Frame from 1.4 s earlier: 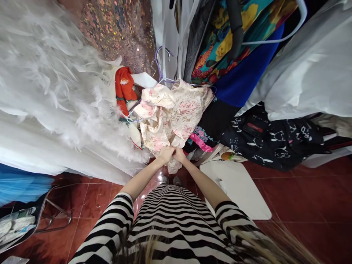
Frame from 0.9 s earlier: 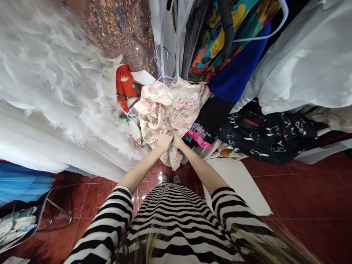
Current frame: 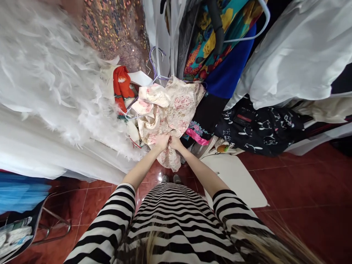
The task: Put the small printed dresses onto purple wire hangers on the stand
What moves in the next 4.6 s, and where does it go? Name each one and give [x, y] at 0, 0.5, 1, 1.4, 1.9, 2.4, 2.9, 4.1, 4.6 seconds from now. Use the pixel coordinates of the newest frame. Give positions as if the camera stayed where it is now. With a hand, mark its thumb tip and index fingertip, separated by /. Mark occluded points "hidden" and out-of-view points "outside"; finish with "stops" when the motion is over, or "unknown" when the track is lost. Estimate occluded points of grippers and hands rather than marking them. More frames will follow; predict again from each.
cream dress with pink floral print: [166, 114] [168, 115] [168, 116] [170, 116] [172, 121] [172, 122] [170, 117] [170, 119] [168, 114]
left hand: [165, 139]/[170, 137] [168, 144]/[173, 143] [171, 147]/[172, 147] [177, 151]/[172, 153] [176, 161]/[177, 163] [171, 153]/[172, 155] [169, 150]/[171, 152] [166, 141]/[167, 143] [168, 144]/[169, 146]
right hand: [167, 144]/[165, 144] [170, 149]/[168, 149] [169, 149]/[171, 152] [170, 155]/[172, 158] [175, 166]/[176, 171] [174, 167]/[179, 169] [168, 153]/[166, 153] [169, 154]/[172, 154] [167, 148]/[166, 148]

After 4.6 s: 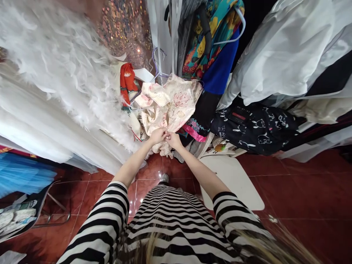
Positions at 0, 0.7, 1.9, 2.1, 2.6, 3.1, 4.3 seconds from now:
left hand: [165, 135]/[166, 137] [164, 128]/[165, 129] [167, 128]/[168, 128] [163, 124]/[165, 124] [162, 113]/[162, 113] [166, 120]/[169, 117] [153, 86]/[155, 84]
right hand: [164, 140]/[163, 140] [164, 144]/[167, 145] [168, 135]/[170, 136] [165, 136]/[169, 137] [167, 137]/[170, 138] [167, 126]/[169, 126] [164, 128]/[169, 129]

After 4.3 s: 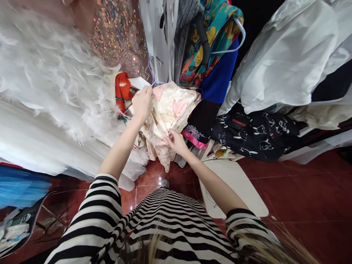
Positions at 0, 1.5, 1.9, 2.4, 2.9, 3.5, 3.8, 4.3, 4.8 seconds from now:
cream dress with pink floral print: [166, 117] [160, 118] [158, 119] [156, 118] [154, 121] [159, 119] [159, 117] [161, 118] [162, 119]
left hand: [150, 95]/[153, 93] [138, 109]/[140, 106] [136, 108]/[140, 110] [125, 108]/[129, 112] [128, 114]/[131, 111] [136, 106]/[138, 108] [139, 105]/[137, 102] [136, 101]/[135, 105] [136, 104]/[134, 103]
right hand: [164, 138]/[169, 139] [160, 91]/[163, 91] [140, 106]/[140, 101] [139, 89]/[144, 92] [137, 102]/[132, 103] [180, 90]/[179, 91] [179, 94]/[178, 94] [181, 91]/[182, 99] [182, 96]/[191, 101]

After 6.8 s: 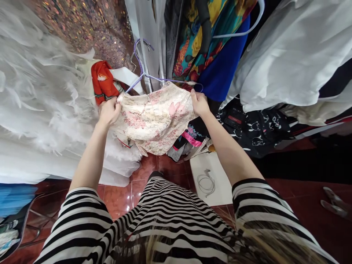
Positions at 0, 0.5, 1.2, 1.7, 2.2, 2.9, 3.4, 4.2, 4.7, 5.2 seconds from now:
cream dress with pink floral print: [157, 117] [154, 116] [153, 117] [150, 119] [151, 120] [154, 118] [153, 118] [155, 118] [153, 117] [150, 120]
left hand: [118, 103]/[120, 107] [119, 99]/[119, 101] [119, 98]/[119, 103] [107, 112]/[110, 109] [115, 123]/[108, 113] [110, 112]/[112, 109] [108, 101]/[102, 111] [113, 103]/[110, 111] [114, 103]/[112, 111] [111, 103]/[111, 110]
right hand: [185, 88]/[191, 101] [184, 88]/[188, 101] [184, 92]/[186, 102] [201, 80]/[195, 98] [182, 96]/[188, 102] [181, 90]/[186, 97] [186, 86]/[181, 96] [187, 98]/[192, 104] [187, 88]/[187, 89] [179, 93]/[179, 96]

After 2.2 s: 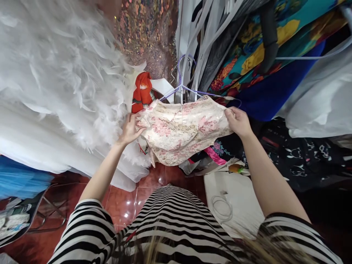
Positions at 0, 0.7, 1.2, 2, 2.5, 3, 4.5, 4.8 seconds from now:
left hand: [143, 127]/[139, 117] [142, 117]/[143, 114] [143, 106]/[136, 115] [147, 109]/[142, 116] [147, 109]/[143, 116] [144, 108]/[142, 115] [151, 97]/[152, 100] [151, 94]/[152, 98]
right hand: [219, 109]/[223, 116] [220, 104]/[223, 111] [225, 100]/[216, 109] [222, 112]/[225, 118] [225, 102]/[224, 102] [214, 106]/[211, 109] [223, 93]/[218, 97] [219, 93]/[215, 96]

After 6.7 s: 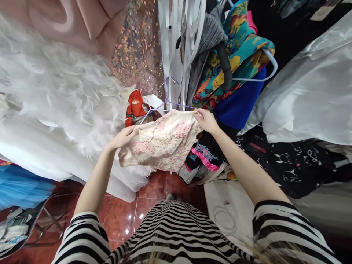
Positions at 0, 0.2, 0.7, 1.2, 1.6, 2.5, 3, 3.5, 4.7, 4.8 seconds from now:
cream dress with pink floral print: [164, 142] [161, 147] [153, 163] [196, 180] [207, 158] [199, 157] [194, 146] [187, 137] [187, 133] [186, 134]
purple wire hanger: [168, 103] [168, 103] [168, 103] [168, 103] [168, 103] [163, 103] [138, 114] [126, 132] [144, 137] [144, 137]
left hand: [140, 129]/[135, 134] [146, 139]/[144, 139] [145, 130]/[146, 130] [193, 149]/[186, 148] [174, 130]/[178, 128] [134, 110]/[135, 112] [110, 127]/[111, 130] [96, 143]/[97, 144] [108, 145]/[109, 149] [108, 146]/[109, 149]
right hand: [192, 116]/[189, 115] [186, 119]/[185, 119] [170, 129]/[169, 136] [192, 174]/[184, 153] [217, 143]/[216, 141] [211, 130]/[202, 128] [205, 119]/[201, 119] [196, 104]/[193, 102] [198, 99]/[200, 98] [197, 99]/[197, 99]

